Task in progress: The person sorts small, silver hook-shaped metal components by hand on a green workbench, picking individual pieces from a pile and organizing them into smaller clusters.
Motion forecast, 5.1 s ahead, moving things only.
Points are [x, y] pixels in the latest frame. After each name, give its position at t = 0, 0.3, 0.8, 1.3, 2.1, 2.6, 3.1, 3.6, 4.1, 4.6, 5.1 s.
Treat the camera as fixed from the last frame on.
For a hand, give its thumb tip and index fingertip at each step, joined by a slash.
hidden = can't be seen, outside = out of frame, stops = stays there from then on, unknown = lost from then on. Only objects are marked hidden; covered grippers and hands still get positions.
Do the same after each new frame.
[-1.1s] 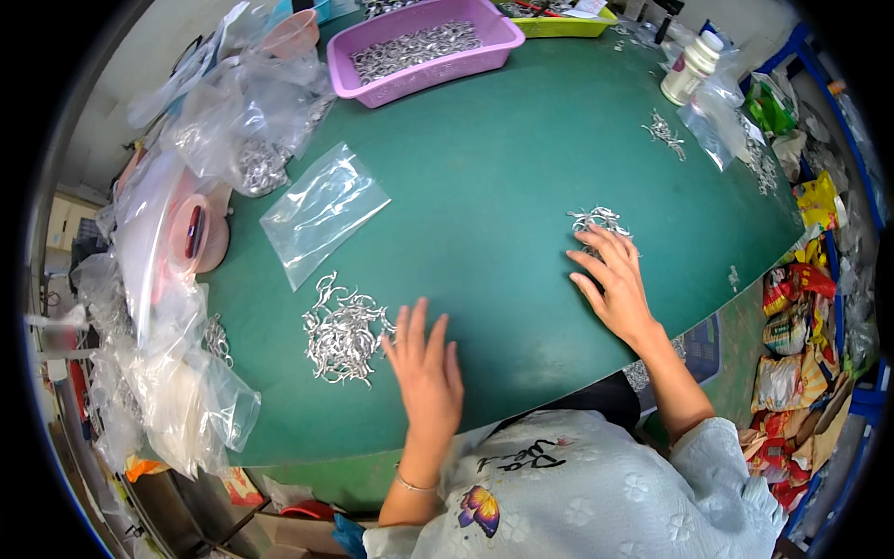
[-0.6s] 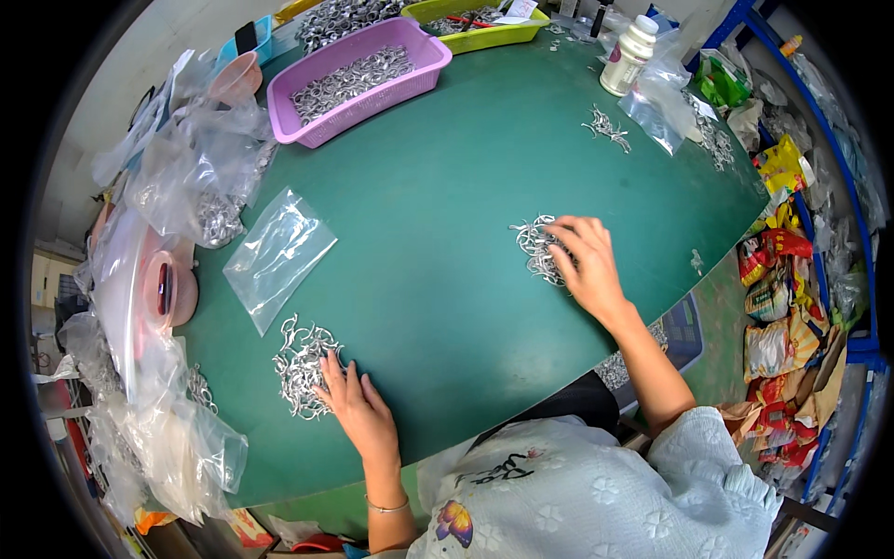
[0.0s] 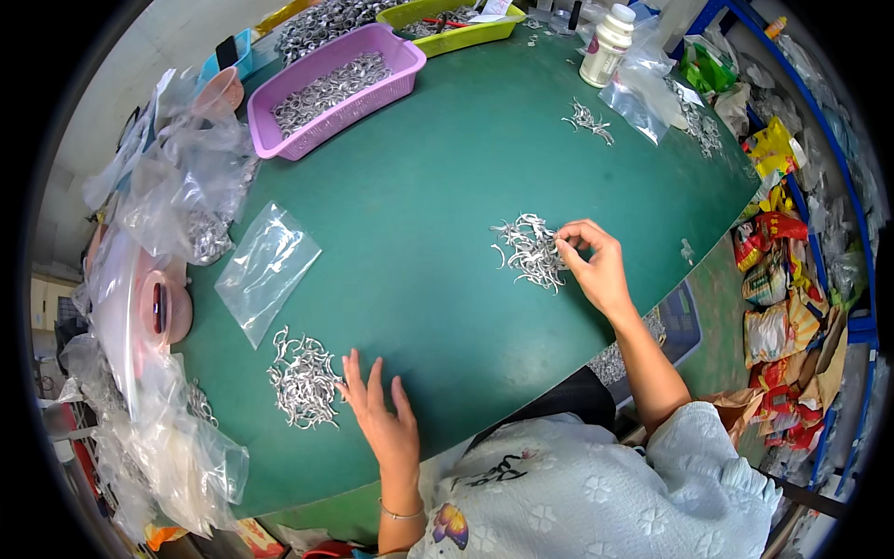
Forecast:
small silver metal hook: [556, 240] [523, 299] [498, 377] [500, 389] [499, 416] [505, 417] [514, 428] [515, 437] [506, 430] [504, 429] [486, 423]
left hand: [393, 383]/[382, 363] [437, 382]/[423, 351] [476, 386]/[479, 373] [481, 403]/[480, 385] [480, 418]/[488, 405] [488, 422]/[491, 407] [490, 429]/[495, 419] [494, 438]/[497, 430] [494, 443]/[487, 425] [491, 440]/[488, 426] [467, 419]/[467, 408]
right hand: [561, 245]/[562, 241] [542, 290]/[529, 287] [514, 373]/[504, 371] [511, 389]/[505, 377] [527, 426]/[513, 424] [529, 421]/[519, 421] [534, 435]/[524, 436] [536, 444]/[525, 445] [519, 433]/[515, 423] [520, 434]/[515, 421] [504, 430]/[500, 422]

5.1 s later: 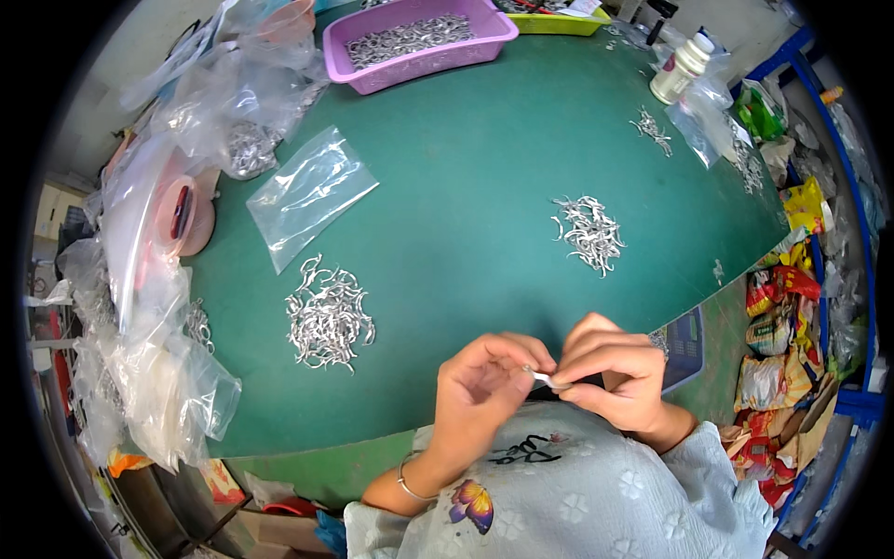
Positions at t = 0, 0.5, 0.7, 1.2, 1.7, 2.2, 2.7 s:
small silver metal hook: [545, 379] [391, 362] hidden hidden hidden hidden hidden
left hand: [526, 372]/[529, 359] [392, 367]/[389, 347] [336, 354]/[325, 336] [371, 344]/[364, 322] [415, 340]/[415, 321] [414, 344]/[409, 325] [370, 332]/[336, 303]
right hand: [559, 390]/[559, 379] [445, 315]/[436, 303] [450, 293]/[443, 276] [575, 250]/[578, 244] [601, 247]/[602, 240] [606, 249]/[609, 236] [558, 275]/[573, 220]

